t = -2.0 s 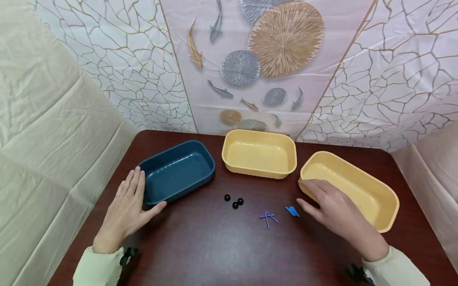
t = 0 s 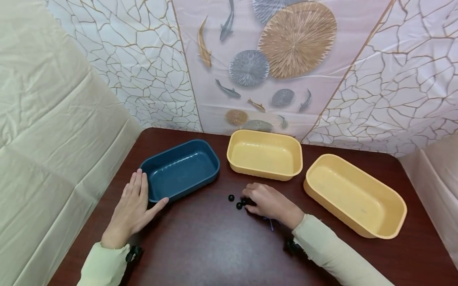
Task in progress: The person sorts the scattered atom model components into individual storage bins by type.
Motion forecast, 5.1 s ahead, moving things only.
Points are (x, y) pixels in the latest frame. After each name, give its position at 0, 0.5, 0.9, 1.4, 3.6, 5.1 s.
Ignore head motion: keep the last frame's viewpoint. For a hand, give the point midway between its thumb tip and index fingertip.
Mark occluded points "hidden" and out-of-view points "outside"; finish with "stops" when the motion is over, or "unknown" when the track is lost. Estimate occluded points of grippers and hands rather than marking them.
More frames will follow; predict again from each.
black atom ball: (244, 202) (244, 199) (244, 192) (236, 177) hidden (197, 160)
right hand: (249, 201) (250, 200) (248, 193) (241, 179) (202, 153) (239, 179)

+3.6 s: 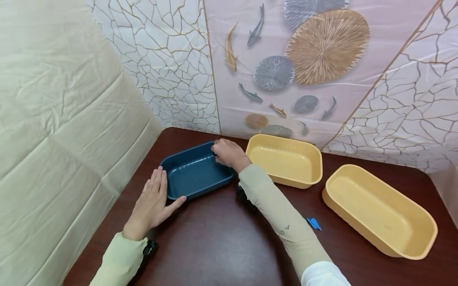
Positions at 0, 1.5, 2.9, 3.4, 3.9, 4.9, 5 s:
black atom ball: (255, 210) (255, 210) (255, 209) (254, 209) (254, 205) (245, 186) (243, 183)
right hand: (220, 155) (258, 182) (260, 210) (259, 210) (258, 206) (249, 188) (246, 186)

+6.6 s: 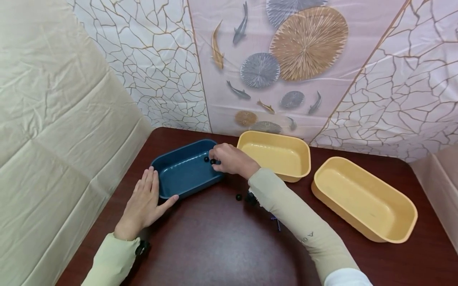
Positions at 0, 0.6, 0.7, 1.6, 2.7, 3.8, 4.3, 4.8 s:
black atom ball: (239, 197) (239, 197) (239, 197) (239, 197) (239, 197) (237, 195) (232, 187) (226, 178)
right hand: (215, 162) (209, 165) (208, 165) (226, 160) (242, 187) (241, 196) (236, 189) (230, 180)

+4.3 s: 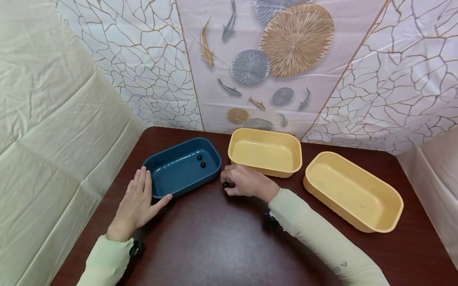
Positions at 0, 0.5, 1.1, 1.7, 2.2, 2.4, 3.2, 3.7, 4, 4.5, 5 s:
black atom ball: (225, 184) (219, 175) (211, 165) (200, 167) (192, 168) (190, 168) (189, 174) stops
right hand: (229, 186) (223, 177) (214, 168) (203, 169) (195, 170) (193, 170) (209, 164) (231, 165) (242, 173) (263, 191) (282, 205)

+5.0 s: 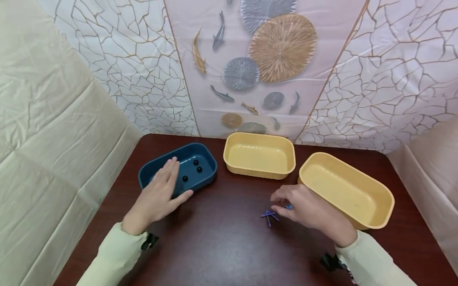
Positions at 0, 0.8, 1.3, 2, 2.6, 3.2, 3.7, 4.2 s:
purple bond stick: (268, 214) (268, 214) (268, 214) (268, 214) (269, 214) (269, 213) (270, 202) (273, 181)
left hand: (190, 178) (238, 157) (241, 150) stops
right hand: (276, 205) (281, 214) (282, 215) (282, 215) (278, 215) (279, 213) (280, 202) (283, 182)

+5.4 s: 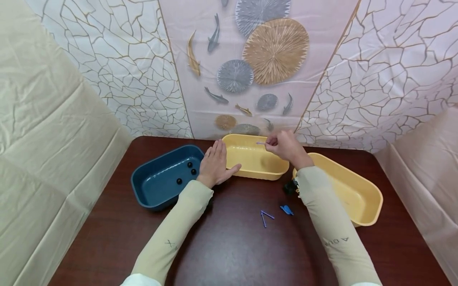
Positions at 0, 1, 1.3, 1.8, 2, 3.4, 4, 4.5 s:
purple bond stick: (262, 143) (257, 152) stops
right hand: (271, 146) (266, 148) (271, 145) (275, 158) (277, 166) (279, 217) (277, 217) (278, 210)

